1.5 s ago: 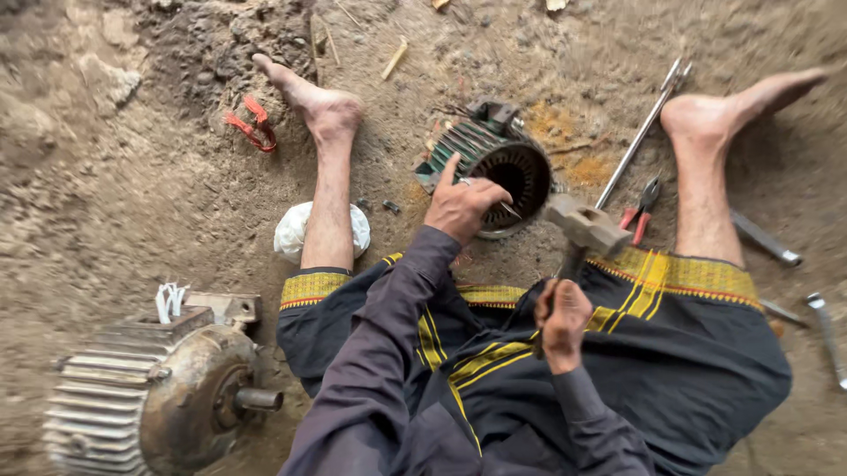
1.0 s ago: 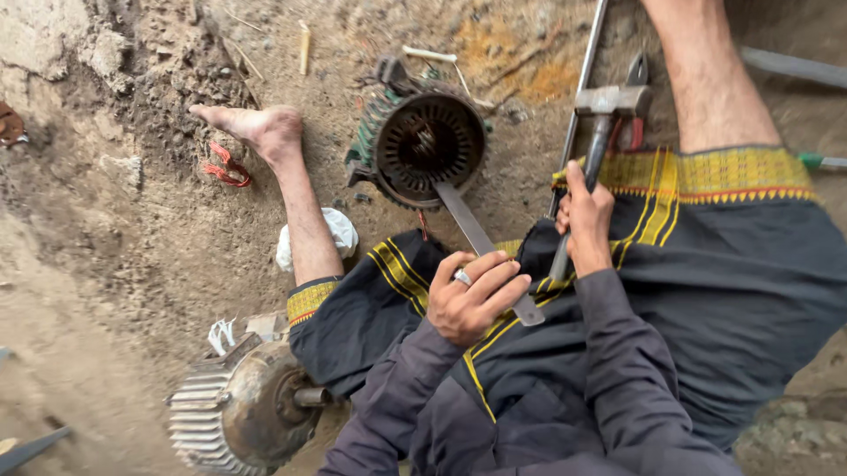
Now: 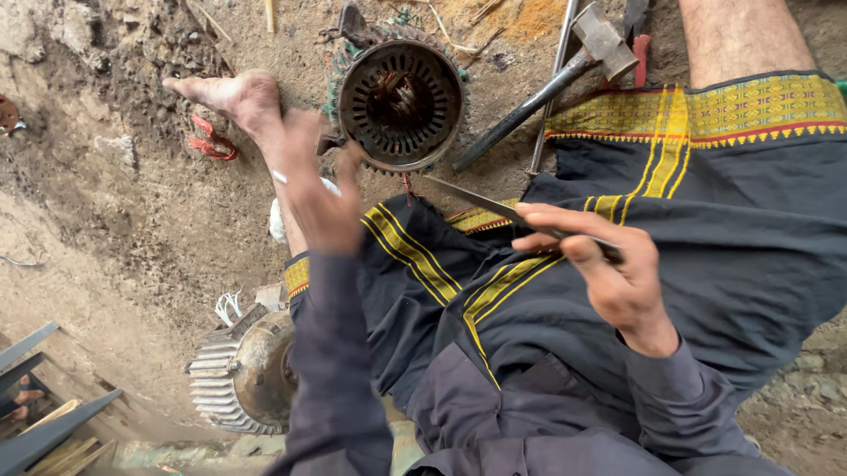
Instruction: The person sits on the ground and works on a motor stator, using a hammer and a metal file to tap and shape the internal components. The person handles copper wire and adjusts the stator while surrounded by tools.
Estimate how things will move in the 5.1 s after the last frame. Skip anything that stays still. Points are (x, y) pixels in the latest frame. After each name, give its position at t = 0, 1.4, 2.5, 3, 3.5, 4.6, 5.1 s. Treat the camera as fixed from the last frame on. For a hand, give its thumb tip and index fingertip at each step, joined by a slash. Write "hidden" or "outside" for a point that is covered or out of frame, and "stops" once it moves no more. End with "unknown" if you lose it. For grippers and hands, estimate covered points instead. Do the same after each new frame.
green finned motor stator: (397, 100) (461, 72) (511, 77) (516, 89) stops
flat metal file: (519, 216) hidden (497, 219) stops
yellowish insulation strip: hidden hidden (404, 117) (426, 126) (250, 182) hidden hidden
left hand: (352, 153)/(322, 115) (508, 155)/(479, 116) (411, 147)/(399, 137) (436, 155)/(431, 148) (261, 207)/(243, 197) unknown
right hand: (568, 238)/(535, 214) (448, 46)/outside (501, 72)/outside (505, 97)/(594, 12) (505, 92)/(595, 6) stops

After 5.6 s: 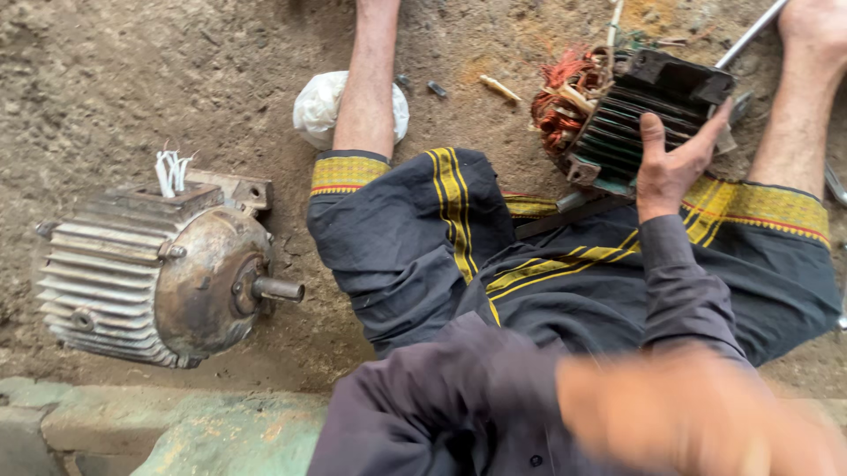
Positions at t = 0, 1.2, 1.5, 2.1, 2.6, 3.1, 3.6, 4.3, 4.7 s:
green finned motor stator: (642, 123) (639, 127) (639, 116) (645, 74) (628, 41) (611, 32) (577, 49) stops
flat metal file: (566, 218) (566, 218) (566, 218) (566, 218) (566, 218) (566, 218) (566, 218) (597, 233) (598, 232)
left hand: outside (543, 134)/(538, 119) (533, 111)/(523, 83) (629, 148)/(629, 69) (615, 28)/outside (584, 56)/outside (525, 78)/(517, 33) (519, 86)/(523, 21) (523, 83)/(524, 19)
right hand: (645, 116)/(733, 98) (640, 127)/(726, 101) (655, 112)/(711, 93) (659, 82)/(629, 71) (679, 97)/(653, 89) (579, 177)/(614, 168) (651, 181)/(667, 175) (602, 214)/(637, 216) (611, 196)/(638, 196)

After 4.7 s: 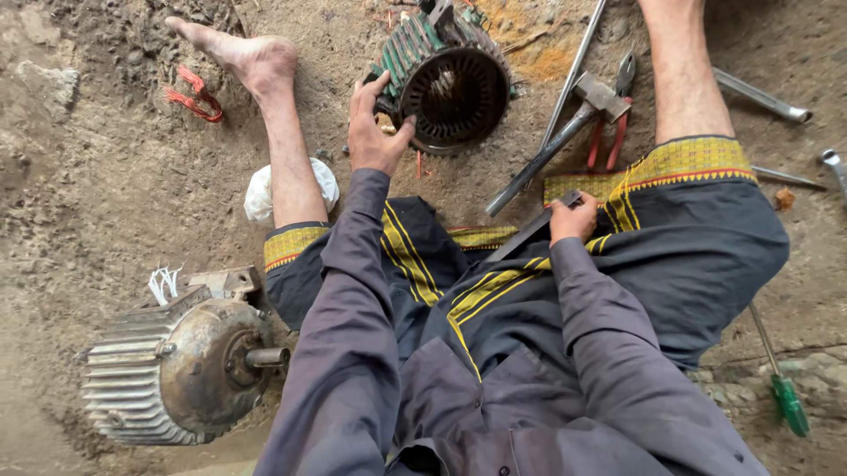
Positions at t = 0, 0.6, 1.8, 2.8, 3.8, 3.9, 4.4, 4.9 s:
green finned motor stator: (443, 82) (448, 76) (442, 106) (452, 89) (450, 82) (452, 82) (453, 78) (456, 66)
flat metal file: (532, 229) (579, 198) (567, 164) (488, 145) (479, 149) (468, 149) (481, 143) (444, 113)
left hand: (410, 123)/(384, 75) (412, 103)/(389, 56) (413, 96)/(378, 61) (410, 101)/(388, 58) (412, 94)/(381, 41) (411, 93)/(388, 40) (417, 90)/(392, 38) (422, 89)/(430, 74)
right hand: (551, 187)/(580, 179) (634, 208)/(636, 189) (572, 222)/(579, 206) (504, 199)/(509, 186) (479, 192)/(489, 182) (461, 207)/(475, 196) (476, 177)/(493, 168) (436, 138)/(451, 135)

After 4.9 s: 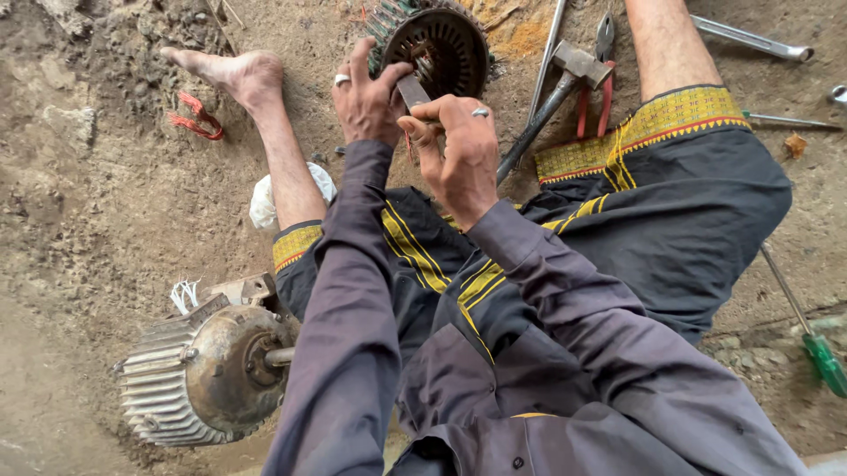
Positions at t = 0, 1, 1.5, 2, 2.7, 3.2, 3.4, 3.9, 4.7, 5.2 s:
steel hammer: (556, 100) (577, 80) (511, 156) (496, 160) (506, 160) (498, 149) (500, 144) (516, 164) (540, 169) (517, 180)
flat metal file: (416, 98) (434, 90) (437, 85) (437, 78) (437, 85) (437, 77) (442, 75) (443, 76) (434, 76) (437, 80)
left hand: (401, 80)/(405, 64) (397, 68)/(408, 59) (392, 61)/(406, 52) (397, 52)/(404, 48) (395, 55)/(407, 51) (420, 68)/(413, 44) (425, 74)/(424, 57) (415, 71)/(417, 58) (402, 67)/(414, 55) (404, 71)/(414, 60)
right hand: (402, 121)/(419, 116) (588, 60)/(561, 98) (508, 186)/(515, 191) (501, 190)/(513, 181) (505, 186)/(515, 179) (495, 174)/(508, 175) (494, 169)/(508, 175) (504, 182)/(514, 180) (517, 185)/(516, 181) (499, 185)/(505, 172)

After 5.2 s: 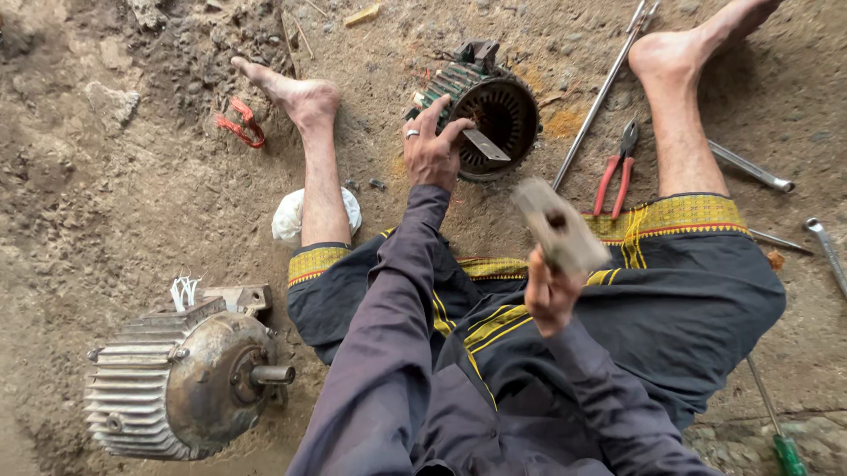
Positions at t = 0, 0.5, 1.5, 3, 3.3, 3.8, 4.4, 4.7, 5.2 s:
steel hammer: (559, 247) (540, 204) (533, 214) (579, 198) (588, 186) (586, 181) (588, 173) (589, 185) (595, 179)
flat metal file: (484, 144) (480, 140) (469, 138) (514, 194) (517, 182) (510, 179) (520, 179) stops
left hand: (456, 130)/(469, 124) (446, 132)/(466, 123) (461, 134)/(463, 121) (445, 98)/(452, 84) stops
right hand: (535, 248)/(540, 237) (531, 230)/(539, 239) (527, 237)/(536, 238) (549, 233)/(540, 214) (555, 221)/(544, 204) (556, 223)/(549, 206) (554, 209)/(556, 197) (553, 222)/(557, 211) (557, 219)/(560, 207)

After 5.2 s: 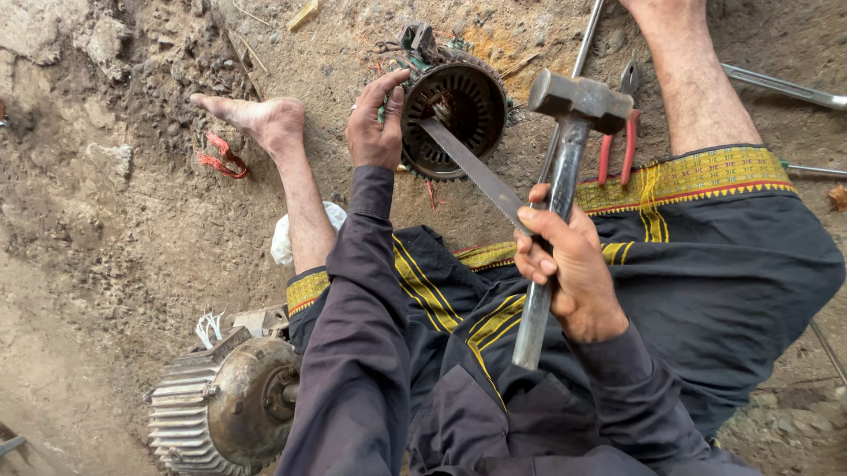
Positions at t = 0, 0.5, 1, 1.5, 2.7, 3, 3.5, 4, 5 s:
green finned motor stator: (450, 112) (450, 110) (451, 111) (448, 106) (451, 106) (450, 109) (437, 101) stops
steel hammer: (568, 159) (559, 166) (545, 161) (477, 124) (507, 216) (524, 201) (485, 127) (557, 184) (530, 197)
flat metal file: (479, 173) (473, 178) (468, 175) (438, 153) (448, 142) (441, 142) (441, 143) (465, 148) (458, 146)
left hand: (399, 92)/(403, 73) (399, 92)/(402, 73) (401, 91)/(405, 72) (431, 146)/(430, 115) (428, 118)/(433, 120) (423, 119)/(431, 121) (440, 136)/(442, 117) (441, 139)/(457, 130) (435, 141)/(450, 128)
right hand: (529, 213)/(534, 197) (522, 219)/(528, 203) (510, 214)/(516, 198) (451, 161)/(458, 151) (504, 228)/(509, 214) (476, 217)/(492, 204) (456, 153)/(457, 154) (550, 206)/(529, 208) (512, 206)/(521, 200)

